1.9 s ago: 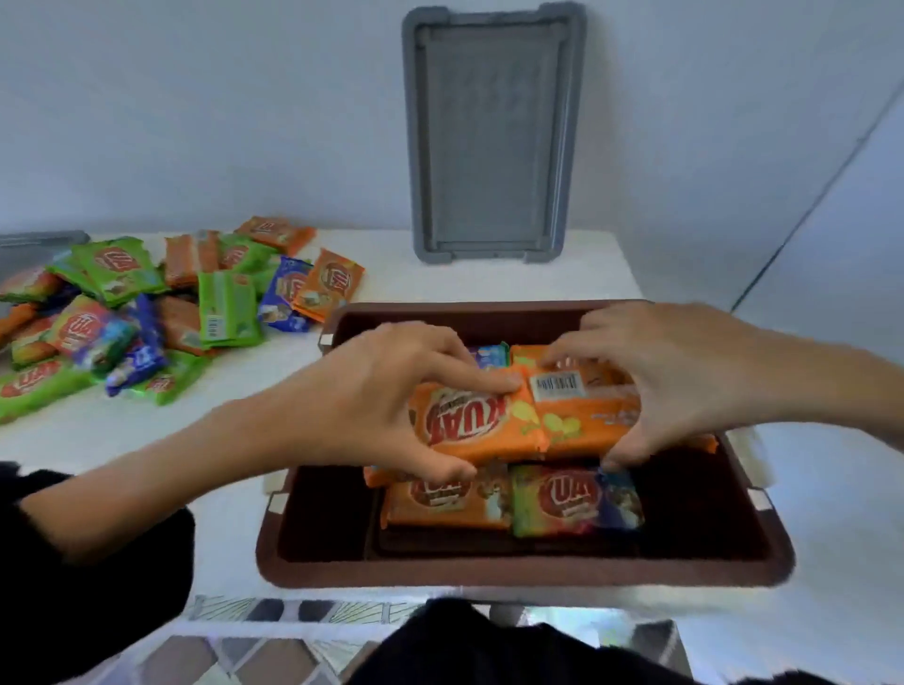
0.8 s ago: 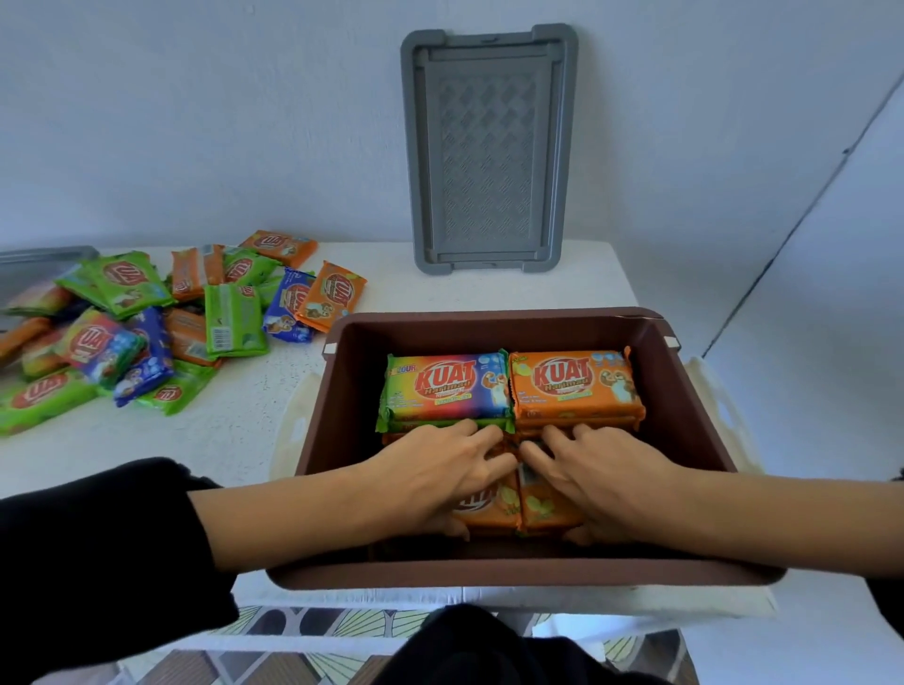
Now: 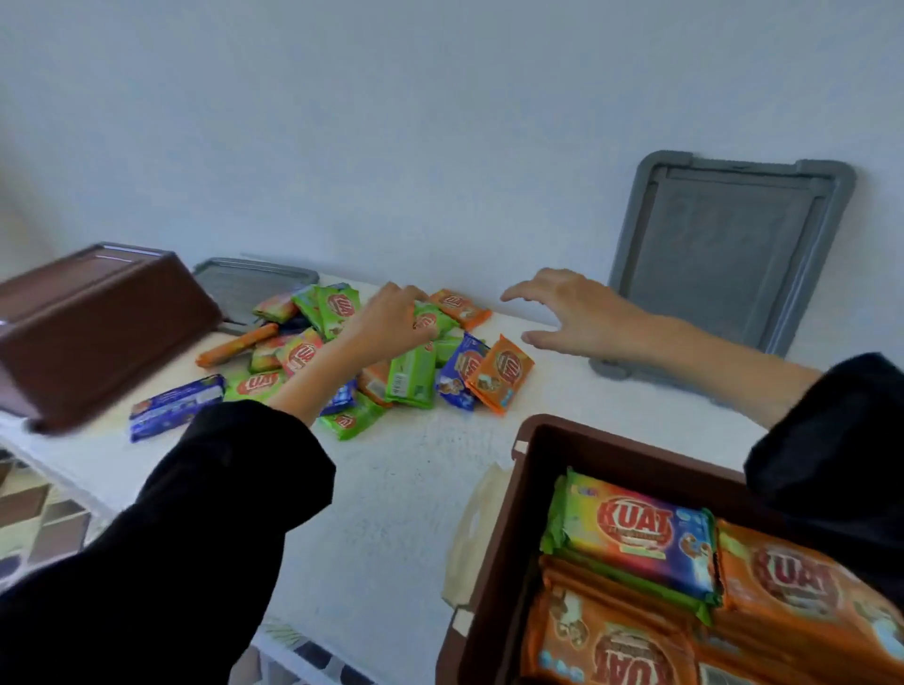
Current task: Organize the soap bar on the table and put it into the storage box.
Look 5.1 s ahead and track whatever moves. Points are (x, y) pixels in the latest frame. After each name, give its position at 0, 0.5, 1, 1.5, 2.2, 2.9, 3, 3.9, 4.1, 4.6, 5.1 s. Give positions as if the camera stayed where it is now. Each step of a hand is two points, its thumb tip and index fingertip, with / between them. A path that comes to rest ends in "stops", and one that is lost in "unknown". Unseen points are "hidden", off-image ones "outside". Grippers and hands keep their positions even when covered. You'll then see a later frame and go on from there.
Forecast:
green soap bar: (411, 374) (417, 372) (406, 405) (479, 331) (620, 644) (594, 631) stops
orange soap bar: (500, 374) (501, 380) (502, 384) (589, 327) outside outside stops
rainbow soap bar: (304, 353) (304, 353) (304, 353) (304, 353) (304, 353) (304, 353) (304, 353) (295, 357) (311, 370) (473, 318) (622, 608)
blue soap bar: (460, 370) (460, 370) (460, 370) (460, 370) (460, 370) (460, 370) (460, 370) (460, 381) (462, 376) (616, 317) outside
left hand: (437, 328)/(425, 294) (432, 406)/(421, 332) (425, 419)/(420, 365) (503, 354)/(522, 282) outside/(735, 645) (738, 607)/(735, 539) (690, 483)/(689, 439) (345, 345)/(283, 340) (342, 347)/(290, 337) (497, 350)/(509, 266) (606, 671)/(740, 630)
right hand: (518, 335)/(498, 294) (515, 394)/(480, 351) (515, 400)/(483, 356) (576, 356)/(567, 292) outside/(755, 636) (766, 632)/(724, 526) (733, 528)/(700, 450) (487, 389)/(437, 359) (484, 389)/(450, 356) (599, 357)/(581, 271) outside/(735, 564)

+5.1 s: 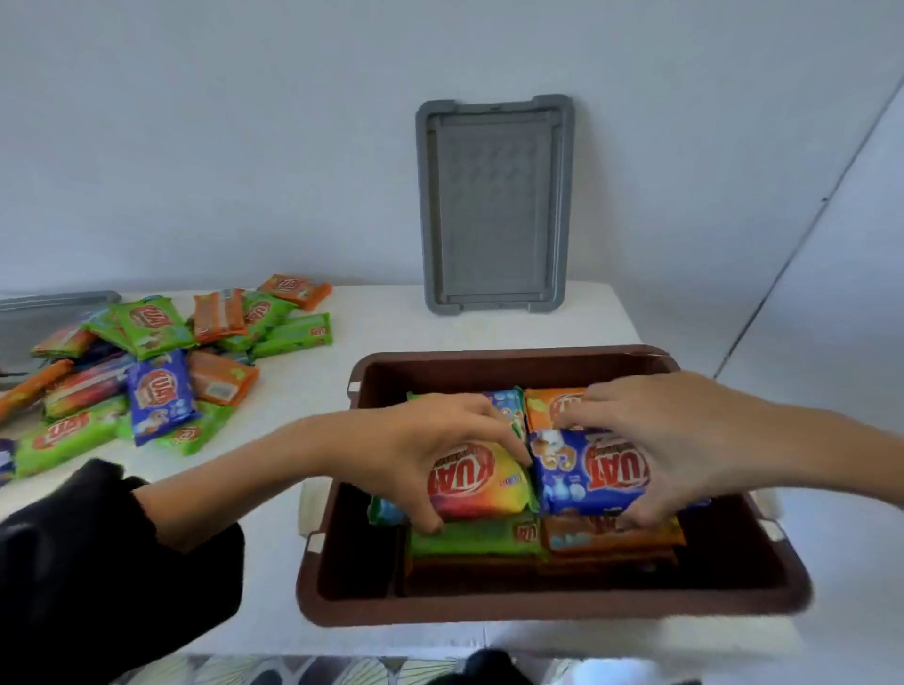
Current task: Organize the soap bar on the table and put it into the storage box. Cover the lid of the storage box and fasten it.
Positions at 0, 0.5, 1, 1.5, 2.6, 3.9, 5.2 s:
rainbow soap bar: (459, 480) (480, 515) (462, 508) (462, 508) (462, 508) (462, 508) hidden
blue soap bar: (605, 470) (607, 522) (618, 523) (618, 523) (618, 523) (618, 523) hidden
blue soap bar: (160, 394) (160, 394) (160, 394) (160, 394) (198, 365) (478, 491) hidden
green soap bar: (292, 335) (292, 335) (292, 335) (292, 335) (341, 312) (623, 502) hidden
left hand: (451, 529)/(534, 455) (481, 561)/(550, 473) (392, 313)/(405, 274) (171, 339)/(108, 320) (230, 374)/(211, 312) (521, 508)/(554, 437) (456, 255)/(429, 166)
right hand: (598, 518)/(528, 412) (598, 553)/(539, 465) (473, 371)/(442, 323) (279, 291)/(256, 259) (323, 333)/(284, 279) (579, 519)/(522, 427) (535, 247)/(553, 170)

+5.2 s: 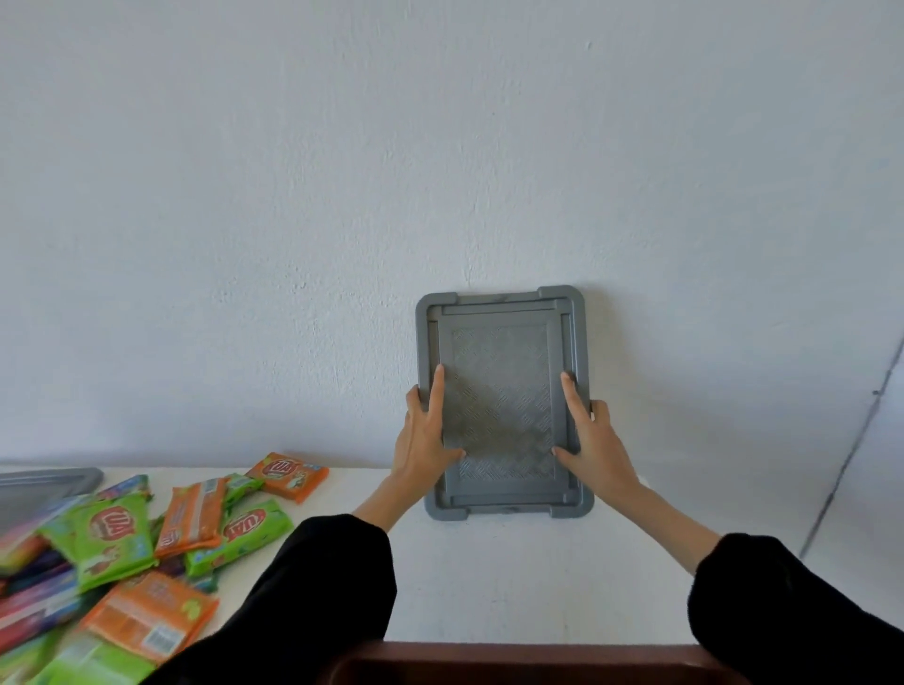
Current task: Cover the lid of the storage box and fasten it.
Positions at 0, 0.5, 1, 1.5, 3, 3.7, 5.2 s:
gray plastic lid: (504, 403) (505, 381) outside outside outside outside outside
left hand: (465, 453)/(437, 362) (446, 465)/(399, 321) outside/(403, 584) outside/(403, 678) outside/(337, 635) outside/(356, 649) outside
right hand: (554, 447)/(568, 370) (572, 454)/(611, 329) outside/(665, 573) outside outside outside outside

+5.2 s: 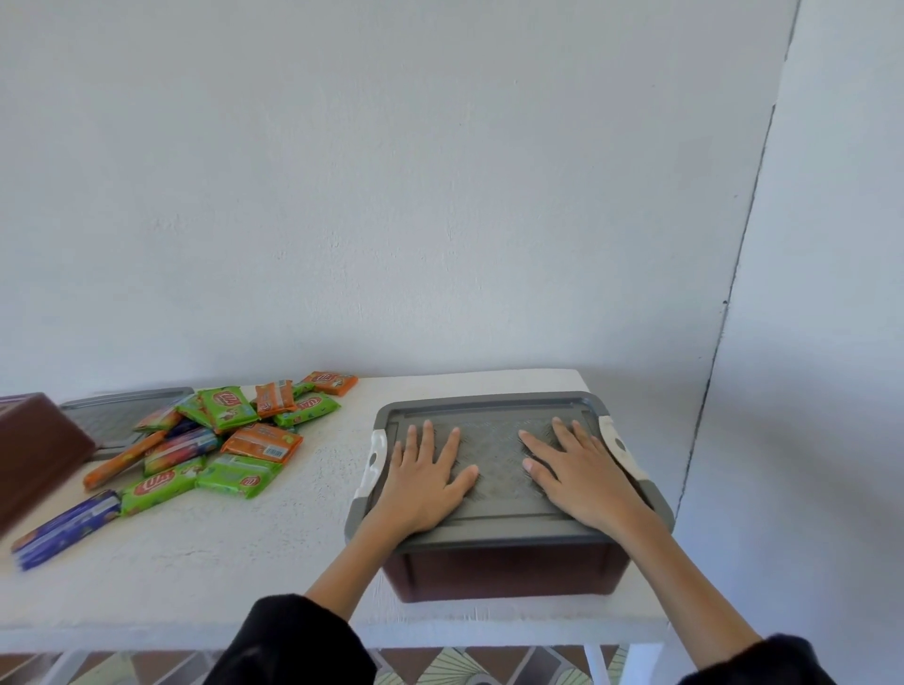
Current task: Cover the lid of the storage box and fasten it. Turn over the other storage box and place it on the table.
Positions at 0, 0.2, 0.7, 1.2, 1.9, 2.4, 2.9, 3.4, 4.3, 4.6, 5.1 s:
gray plastic lid: (500, 466) (500, 465) (499, 463) (491, 410) (478, 345) (475, 335) stops
brown storage box: (506, 544) (507, 545) (504, 544) (493, 466) (480, 381) (477, 369) (478, 372) (466, 376) stops
brown storage box: (35, 452) (35, 452) (35, 452) (35, 452) (35, 452) (35, 452) (35, 452) (35, 452) (35, 452) outside outside
left hand: (472, 465)/(454, 422) (474, 464)/(461, 424) (501, 470)/(488, 446) (487, 417)/(479, 409) (469, 350)/(463, 357) (466, 339)/(458, 344) (460, 332)/(459, 348) (348, 423)/(341, 403) outside outside outside
right hand: (526, 456)/(521, 423) (526, 458)/(522, 424) (528, 467)/(520, 446) (515, 412)/(511, 401) (497, 343)/(493, 342) (491, 333)/(490, 332) (496, 337)/(493, 335) (381, 419)/(386, 389) outside outside outside

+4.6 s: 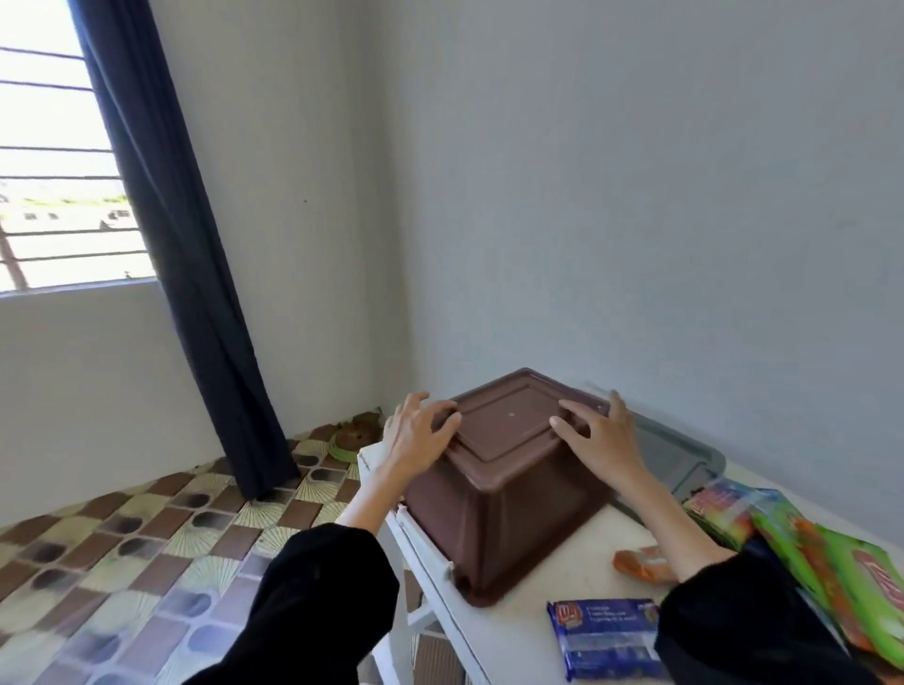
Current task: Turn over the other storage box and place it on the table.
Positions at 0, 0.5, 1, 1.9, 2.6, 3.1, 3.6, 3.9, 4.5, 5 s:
brown storage box: (508, 477) (508, 472) (583, 460) hidden hidden hidden hidden hidden hidden hidden
left hand: (458, 415)/(457, 404) (457, 409)/(456, 391) (531, 380)/(532, 347) unknown
right hand: (550, 420)/(559, 399) (534, 418)/(544, 396) (629, 404)/(666, 376) unknown

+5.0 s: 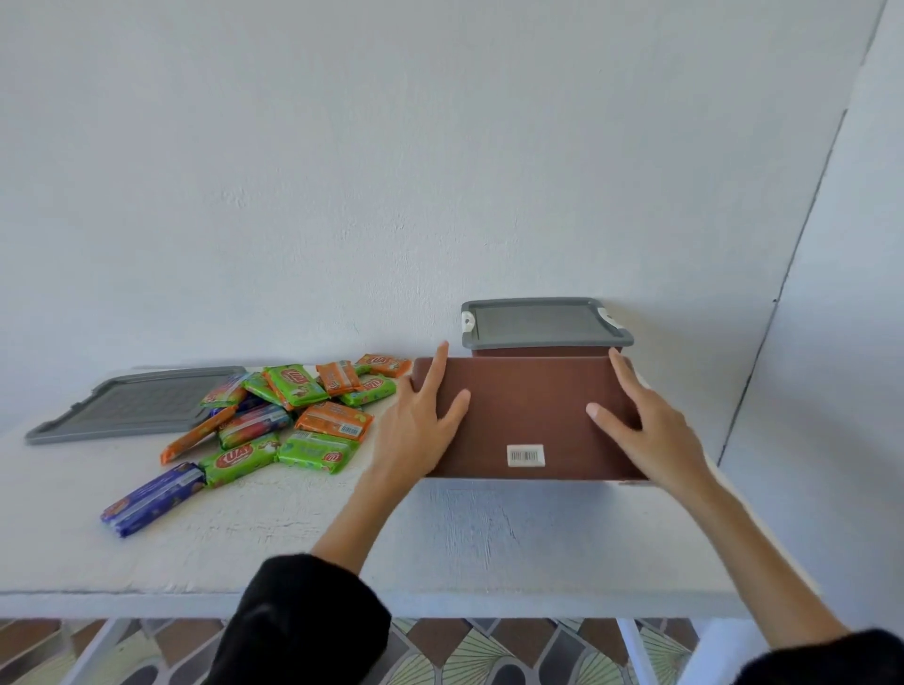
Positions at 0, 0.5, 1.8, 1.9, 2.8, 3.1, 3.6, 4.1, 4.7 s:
brown storage box: (525, 419) (518, 423) (509, 457) (507, 457) (518, 466) (521, 465) (521, 465) hidden hidden
left hand: (465, 386)/(442, 334) (428, 325)/(438, 338) (443, 397)/(427, 365) (442, 407)/(419, 372) (437, 419)/(422, 384) (387, 377)/(381, 350) (165, 359)/(164, 341) (45, 365)/(49, 354) (95, 411)/(87, 405)
right hand: (589, 402)/(610, 343) (609, 331)/(595, 334) (566, 410)/(592, 364) (570, 408)/(596, 364) (608, 402)/(614, 384) (533, 365)/(542, 344) (234, 341)/(249, 319) (99, 358)/(112, 339) (169, 397)/(188, 378)

